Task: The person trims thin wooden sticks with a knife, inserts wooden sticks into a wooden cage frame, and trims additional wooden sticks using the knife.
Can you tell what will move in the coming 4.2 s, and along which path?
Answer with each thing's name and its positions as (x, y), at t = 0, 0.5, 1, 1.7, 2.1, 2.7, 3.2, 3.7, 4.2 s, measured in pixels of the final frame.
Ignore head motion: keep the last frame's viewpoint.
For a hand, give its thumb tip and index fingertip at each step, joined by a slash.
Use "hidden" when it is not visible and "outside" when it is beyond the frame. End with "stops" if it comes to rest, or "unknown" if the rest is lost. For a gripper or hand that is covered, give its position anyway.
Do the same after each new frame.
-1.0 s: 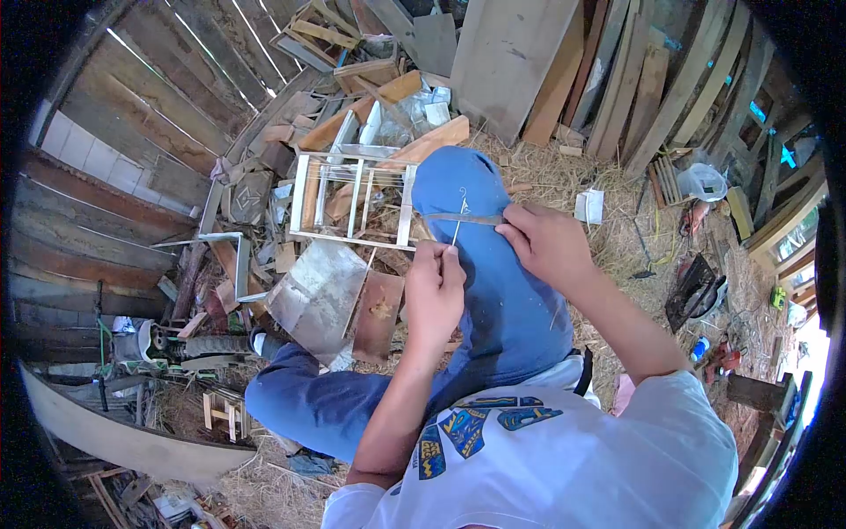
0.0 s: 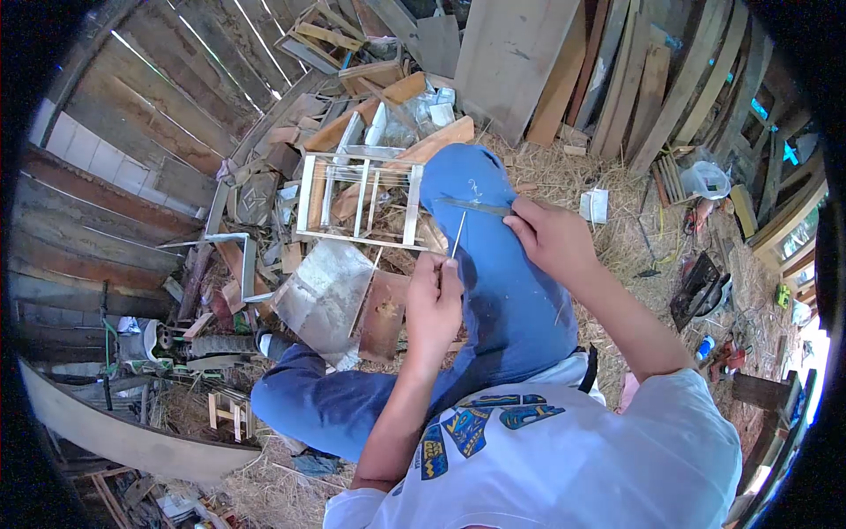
knife with dark handle: (490, 209) (487, 218) (490, 216) (486, 217) (484, 214) (480, 220) (485, 221) (483, 223) (476, 223)
thin wooden stick: (456, 243) (459, 232) (455, 237) (457, 237) (458, 238) (455, 233) (457, 235) (453, 242) (433, 260)
left hand: (453, 260)/(454, 271) (456, 244)/(458, 253) (452, 256)/(450, 261) (453, 256)/(448, 260) (452, 258)/(448, 262) (452, 247)/(453, 257) (451, 250)/(459, 259) (448, 257)/(455, 267) (429, 278)/(437, 289)
right hand: (510, 222)/(526, 219) (506, 228)/(521, 224) (508, 228)/(524, 223) (506, 228)/(519, 222) (503, 227)/(517, 222) (502, 231)/(516, 226) (506, 231)/(521, 225) (502, 234)/(519, 228) (495, 235)/(512, 230)

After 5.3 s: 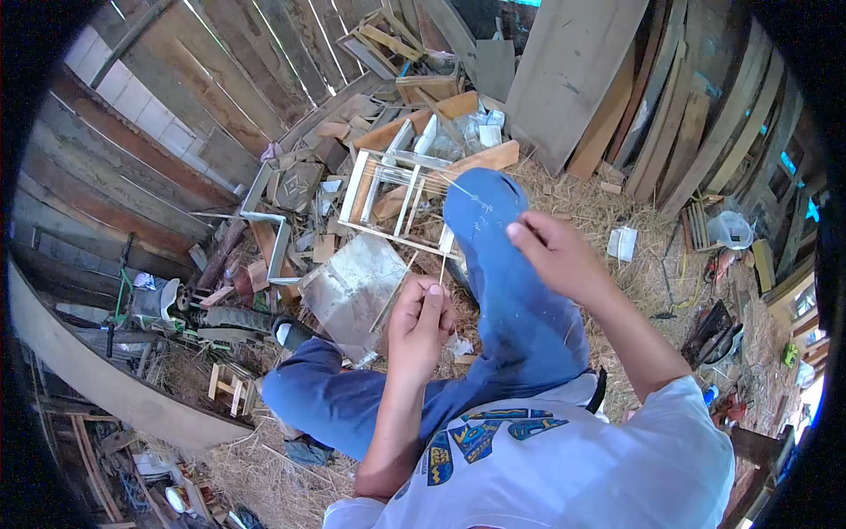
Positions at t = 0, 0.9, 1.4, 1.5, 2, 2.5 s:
knife with dark handle: (496, 216) (451, 192) (442, 187) (418, 229) (396, 264) (415, 255)
thin wooden stick: (442, 271) (426, 280) (401, 279) (390, 276) stops
left hand: (437, 285)/(445, 294) (424, 299)/(430, 301) (396, 306)/(397, 307) (390, 303)/(389, 304) (384, 306)/(385, 312) (386, 306)/(392, 309)
right hand: (507, 233)/(517, 235) (433, 256)/(432, 255) (452, 234)/(445, 243) (440, 263)/(440, 265) (425, 280)/(429, 270) (436, 272)/(442, 270)

